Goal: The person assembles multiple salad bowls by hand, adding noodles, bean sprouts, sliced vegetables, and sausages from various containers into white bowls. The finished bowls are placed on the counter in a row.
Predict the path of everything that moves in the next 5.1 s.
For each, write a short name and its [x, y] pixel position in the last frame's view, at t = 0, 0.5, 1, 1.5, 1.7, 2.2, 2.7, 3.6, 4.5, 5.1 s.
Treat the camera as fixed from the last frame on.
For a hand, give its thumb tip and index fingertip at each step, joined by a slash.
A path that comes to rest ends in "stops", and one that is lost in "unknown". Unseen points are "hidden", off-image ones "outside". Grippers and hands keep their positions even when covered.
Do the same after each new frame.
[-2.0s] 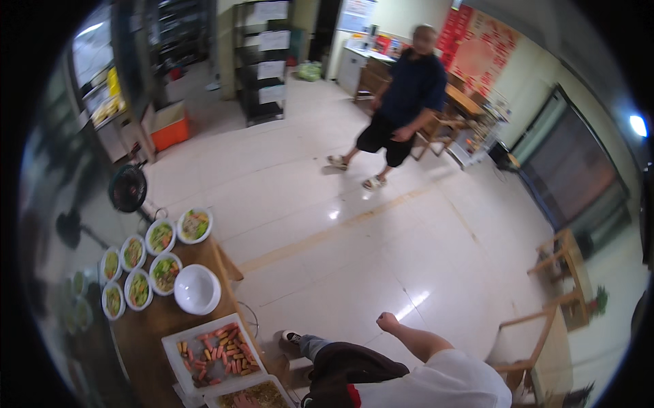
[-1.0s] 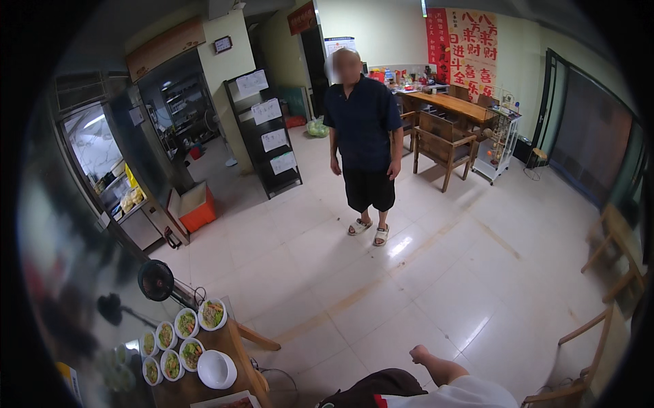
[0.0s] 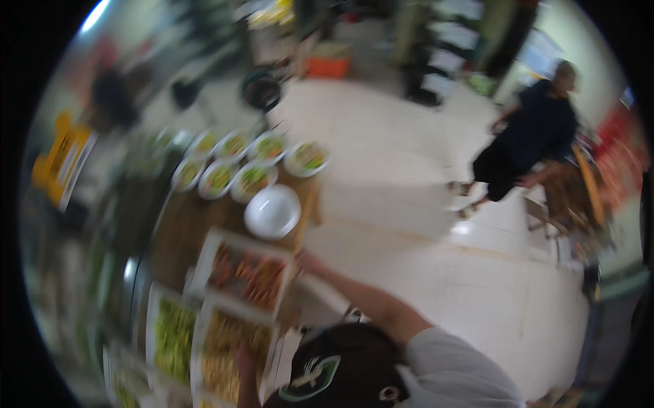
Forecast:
white bowl: [273, 212] [273, 212] [271, 216] [257, 207] [246, 213] [211, 322] [230, 312] [225, 314] [215, 323] [210, 330]
handful of bean sprouts: hidden hidden hidden hidden [229, 366] [220, 324] [250, 310] [245, 310] [237, 319] hidden
handful of chopped lettuce: hidden hidden hidden hidden hidden hidden hidden hidden [167, 347] [229, 321]
left hand: [249, 350]/[246, 345] [251, 360]/[242, 348] [241, 363]/[234, 356] [243, 360]/[235, 349] [236, 366]/[227, 357] [220, 332]/[206, 318] [235, 350]/[232, 346] [185, 342]/[182, 340] [169, 340]/[165, 337] [182, 315]/[179, 309]
right hand: [291, 264]/[292, 267] [283, 254]/[288, 249] [291, 219]/[304, 214] [281, 193]/[283, 195] [276, 202]/[274, 201] [230, 299]/[227, 295] [249, 285]/[249, 280] [246, 287]/[246, 285] [236, 296]/[236, 294] [232, 304]/[235, 300]

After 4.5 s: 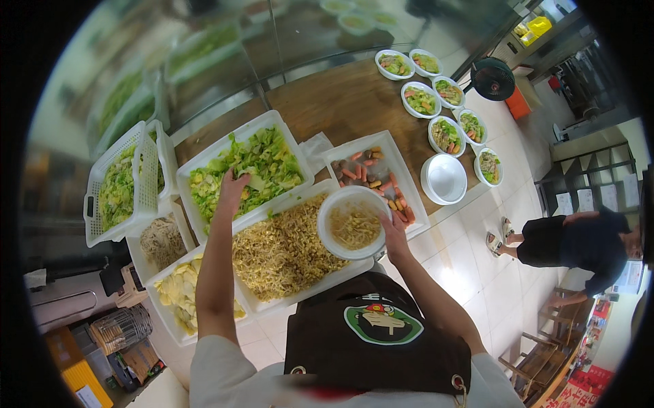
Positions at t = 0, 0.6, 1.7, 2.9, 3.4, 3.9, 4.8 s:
white bowl: [355, 222] [348, 225] [352, 239] [286, 259] [244, 270] [243, 271] [226, 277]
handful of chopped lettuce: [237, 177] [350, 225] [354, 240] [290, 257] [249, 266] [260, 269] hidden
handful of potato slices: hidden hidden hidden [212, 284] [205, 281] [241, 265] [231, 266]
left hand: [248, 174]/[243, 166] [303, 172]/[301, 162] [351, 236]/[354, 220] [228, 291]/[218, 279] [208, 284]/[199, 273] [183, 273]/[186, 268] [217, 278]/[213, 267]
right hand: [382, 213]/[377, 208] [378, 219]/[372, 213] [378, 226]/[370, 219] [313, 256]/[314, 250] [264, 258]/[264, 252] [268, 259]/[266, 252] [245, 262]/[244, 256]

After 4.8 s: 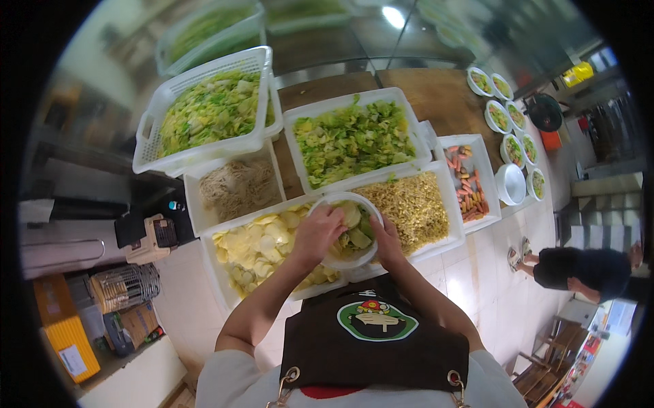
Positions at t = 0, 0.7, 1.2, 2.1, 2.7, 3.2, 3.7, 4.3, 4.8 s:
white bowl: [346, 231] [369, 238] [374, 241] [339, 232] [372, 235] [350, 233] [356, 236] [358, 230] [403, 225]
handful of potato slices: [349, 220] [370, 231] [374, 235] [340, 216] [370, 220] [350, 217] [356, 221] [360, 214] [408, 211]
clump of enoki mushrooms: hidden [217, 183] [218, 184] [344, 241] [378, 241] [357, 238] [363, 244] [365, 239] [398, 236]
small pinch of enoki mushrooms: hidden hidden hidden hidden [231, 176] [220, 193] [213, 183] [306, 198] [408, 226]
left hand: [344, 228]/[343, 216] [227, 186]/[221, 177] [219, 187]/[217, 178] [266, 176]/[265, 168] [232, 176]/[231, 171] [215, 186]/[214, 179] [211, 177]/[211, 169] [296, 196]/[296, 189] [396, 236]/[404, 226]
right hand: [372, 217]/[365, 212] [399, 227]/[391, 224] [402, 234]/[394, 229] [370, 221]/[362, 217] [403, 232]/[396, 226] [382, 224]/[374, 218] [387, 229]/[379, 224] [391, 225]/[381, 220] [434, 227]/[422, 220]

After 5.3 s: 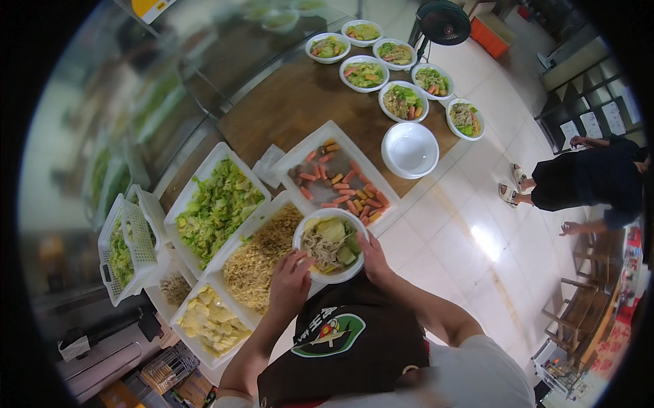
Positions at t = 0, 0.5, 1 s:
white bowl: [330, 245] [420, 236] [421, 236]
handful of potato slices: [331, 230] [423, 222] [427, 223]
clump of enoki mushrooms: [324, 251] [416, 239] [416, 239]
small pinch of enoki mushrooms: [323, 245] [416, 232] [416, 232]
left hand: [306, 274]/[311, 260] [338, 189]/[330, 180] [331, 181]/[325, 179]
right hand: [359, 235]/[353, 228] [448, 232]/[438, 228] [450, 237]/[441, 232]

